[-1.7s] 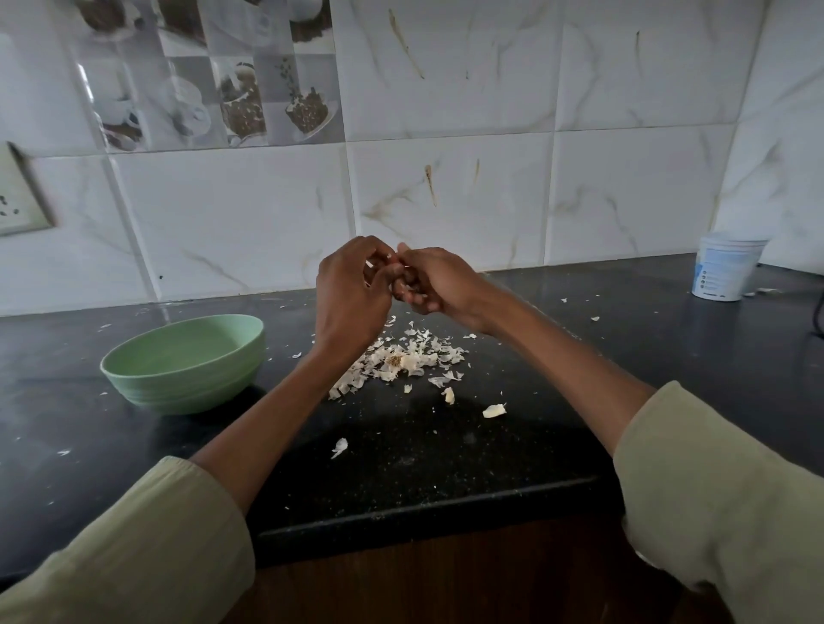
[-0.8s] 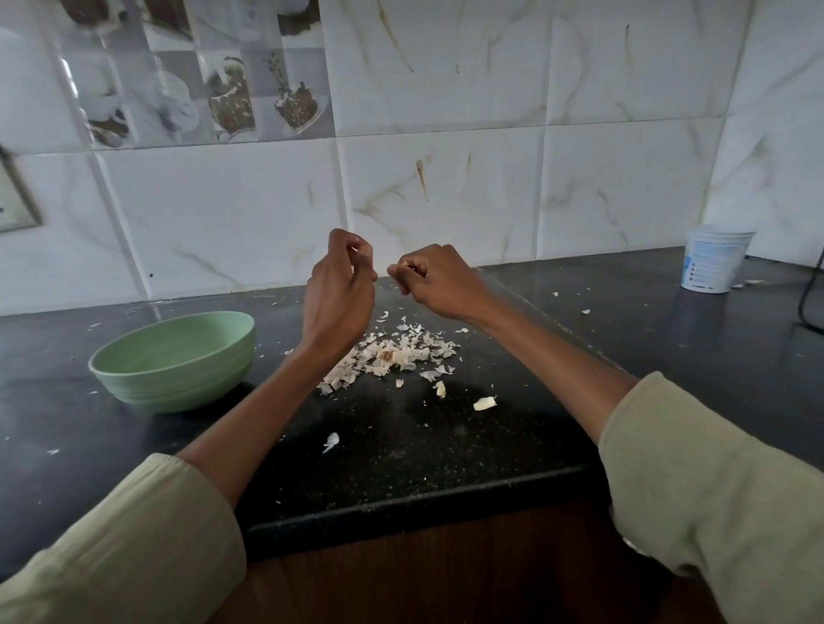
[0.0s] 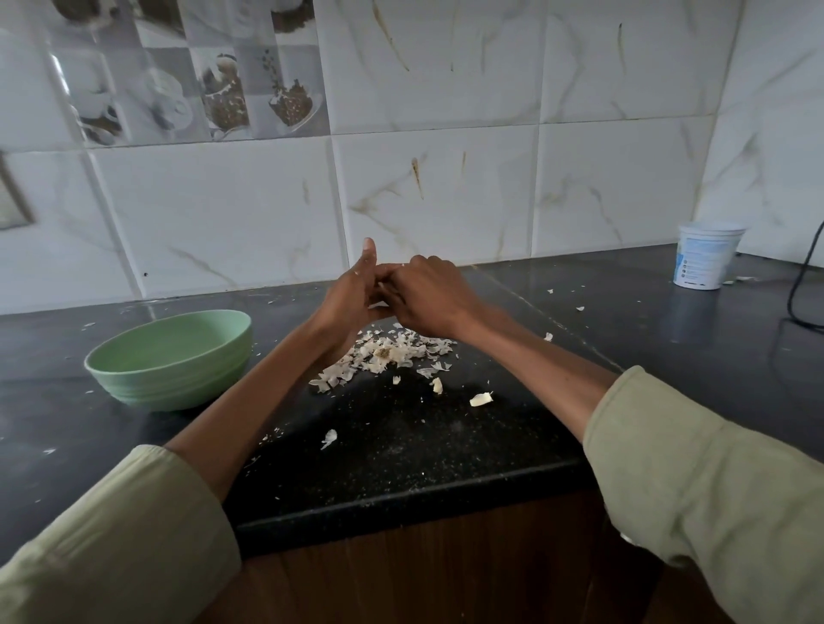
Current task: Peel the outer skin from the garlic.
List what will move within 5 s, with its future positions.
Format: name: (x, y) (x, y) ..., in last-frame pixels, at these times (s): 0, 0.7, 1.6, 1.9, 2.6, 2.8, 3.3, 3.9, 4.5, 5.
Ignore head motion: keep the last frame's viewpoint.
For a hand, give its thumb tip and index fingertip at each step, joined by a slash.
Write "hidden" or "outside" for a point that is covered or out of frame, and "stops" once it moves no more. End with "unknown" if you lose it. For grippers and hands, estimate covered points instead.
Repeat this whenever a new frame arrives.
small garlic clove: hidden (367, 290) hidden hidden (355, 298) (355, 298) hidden hidden (379, 260) (372, 265)
left hand: (371, 244)/(416, 283) (367, 288)/(386, 273) (354, 245)/(401, 275) (351, 240)/(405, 280) (300, 249)/(361, 265) (296, 247)/(366, 270) (329, 230)/(376, 256) (338, 226)/(397, 254) (371, 274)/(387, 258) (364, 257)/(366, 253)
right hand: (382, 283)/(369, 289) (380, 274)/(388, 298) (385, 294)/(379, 291) (381, 298)/(387, 309) (365, 300)/(366, 287) (351, 305)/(354, 288) (377, 267)/(374, 270) (371, 269)/(389, 291) (385, 264)/(382, 280) (375, 265)/(391, 264)

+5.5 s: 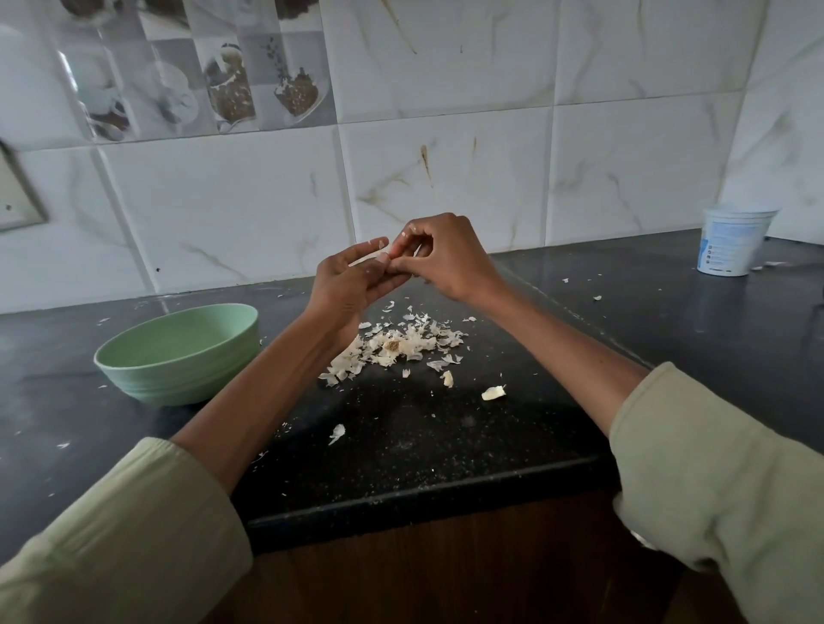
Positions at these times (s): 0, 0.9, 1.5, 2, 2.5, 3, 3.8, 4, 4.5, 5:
small garlic clove: (385, 260) (390, 257) (389, 251) (404, 245) (401, 246) hidden hidden hidden (398, 278) (393, 277)
left hand: (385, 265)/(385, 253) (387, 261)/(372, 240) (390, 261)/(374, 236) (386, 262)/(380, 241) (403, 255)/(392, 244) (386, 255)/(393, 259) (364, 259)/(359, 285) (367, 269)/(360, 277) (399, 288)/(391, 284) (391, 276)/(387, 284)
right hand: (395, 266)/(397, 258) (399, 255)/(398, 254) (394, 248)/(396, 255) (406, 237)/(403, 248) (403, 239)/(398, 250) (406, 247)/(405, 252) (363, 348)/(356, 341) (370, 337)/(370, 328) (408, 275)/(403, 272) (412, 300)/(416, 293)

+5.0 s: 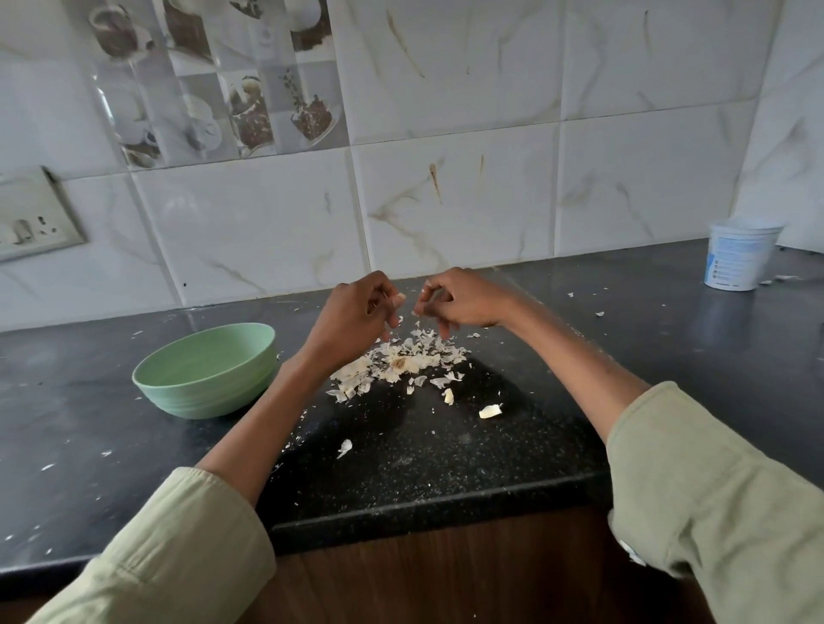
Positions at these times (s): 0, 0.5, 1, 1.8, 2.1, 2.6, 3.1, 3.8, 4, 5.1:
small garlic clove: (399, 299) (282, 306) hidden hidden hidden hidden hidden hidden hidden hidden
slim garlic clove: (448, 396) (448, 396) (448, 396) (433, 349) hidden hidden hidden hidden hidden (423, 314)
left hand: (397, 297)/(394, 305) (282, 307)/(278, 309) (264, 313)/(278, 316) (410, 296)/(408, 319) (407, 303)/(410, 314) (404, 307)/(407, 316) (386, 295)/(391, 313) (424, 311)/(412, 322) (380, 276)/(401, 303) (428, 326)/(419, 319)
right hand: (418, 318)/(422, 311) (423, 325)/(431, 325) (417, 322)/(426, 326) (436, 346)/(435, 344) (449, 329)/(449, 323) (441, 337)/(447, 325) (445, 329)/(446, 322) (450, 328)/(452, 323) (446, 319)/(450, 314) (425, 314)/(429, 312)

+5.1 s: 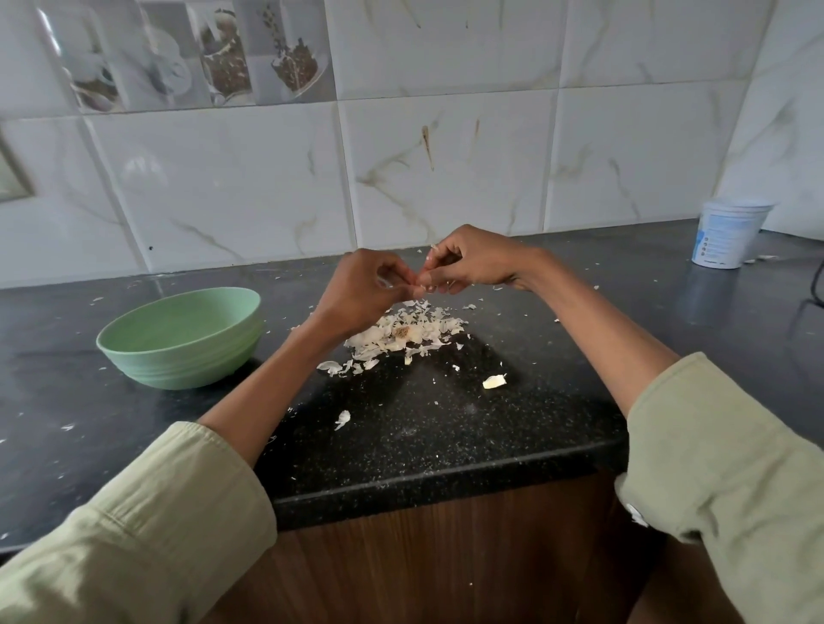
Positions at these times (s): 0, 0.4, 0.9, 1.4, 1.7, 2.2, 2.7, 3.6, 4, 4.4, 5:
slim garlic clove: (420, 282) (415, 268) (409, 263) (406, 255) (400, 249) (403, 240) (402, 250) (416, 264) (409, 254) hidden hidden
left hand: (425, 295)/(415, 287) (420, 275)/(409, 274) (414, 267)/(404, 268) (402, 259)/(405, 263) (392, 249)/(400, 249) (402, 239)/(400, 238) (408, 252)/(402, 255) (425, 267)/(395, 265) (410, 262)/(396, 261) (226, 272)/(252, 274) (407, 280)/(395, 283)
right hand: (422, 282)/(425, 280) (419, 261)/(420, 258) (416, 265)/(416, 262) (412, 260)/(416, 260) (410, 247)/(412, 252) (417, 258)/(422, 273) (410, 246)/(410, 243) (421, 248)/(422, 237) (416, 233)/(412, 254) (410, 248)/(413, 275) (479, 365)/(465, 356)

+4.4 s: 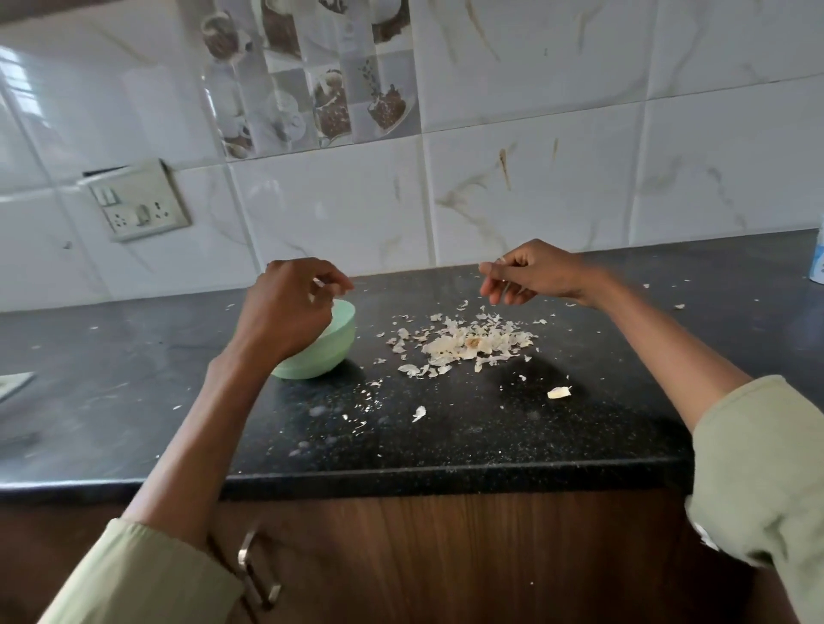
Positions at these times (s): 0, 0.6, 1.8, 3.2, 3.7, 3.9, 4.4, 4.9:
pale garlic clove: (559, 392) (559, 392) (482, 281) (479, 273) (486, 272) (495, 262) (523, 287) (553, 314)
left hand: (333, 288)/(351, 290) (479, 296)/(469, 298) (486, 290)/(475, 283) (476, 279)/(475, 283) (477, 285)/(475, 281) (477, 283)/(474, 282) (459, 266)/(459, 279) (460, 266)/(454, 299)
right hand: (483, 267)/(486, 291) (544, 376)/(531, 367) (491, 289)/(488, 279) (491, 279)/(487, 270) (498, 275)/(496, 267) (502, 268)/(498, 258) (484, 283)/(490, 290) (460, 300)/(471, 267)

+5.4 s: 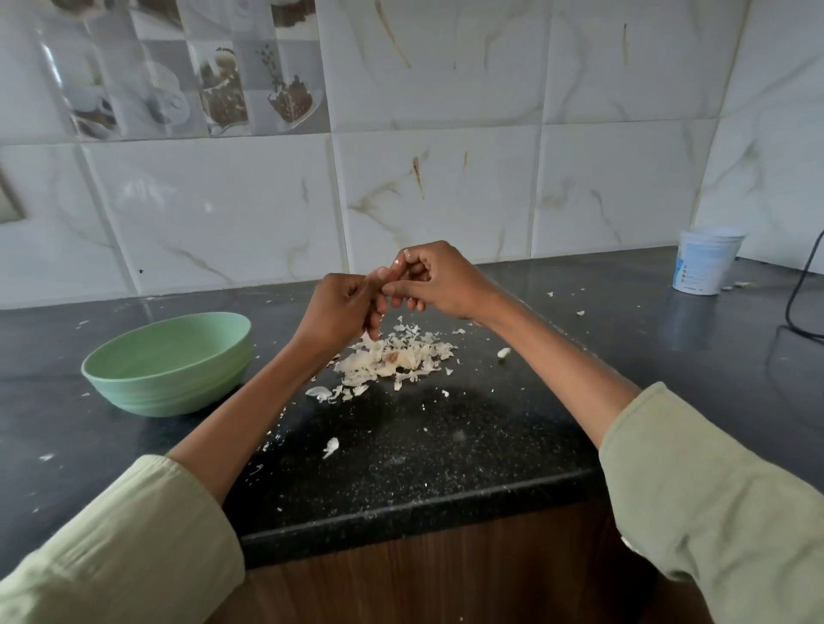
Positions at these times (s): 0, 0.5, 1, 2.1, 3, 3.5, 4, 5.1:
pale garlic clove: (503, 351) (522, 362) (455, 316) hidden hidden hidden hidden hidden
plump garlic clove: hidden hidden hidden (390, 359) (420, 378) (437, 389) stops
left hand: (385, 273)/(382, 312) (401, 314)/(401, 318) (387, 305)/(383, 311) (391, 364)/(401, 348) (390, 328)/(398, 323) (413, 342)/(415, 346) (152, 181)/(222, 228) (375, 352)/(362, 348)
right hand: (390, 291)/(394, 284) (515, 361)/(528, 352) (455, 315)/(455, 312) (429, 329)/(430, 324) (422, 304)/(423, 299) (416, 311)/(419, 304) (227, 296)/(227, 305) (388, 323)/(387, 319)

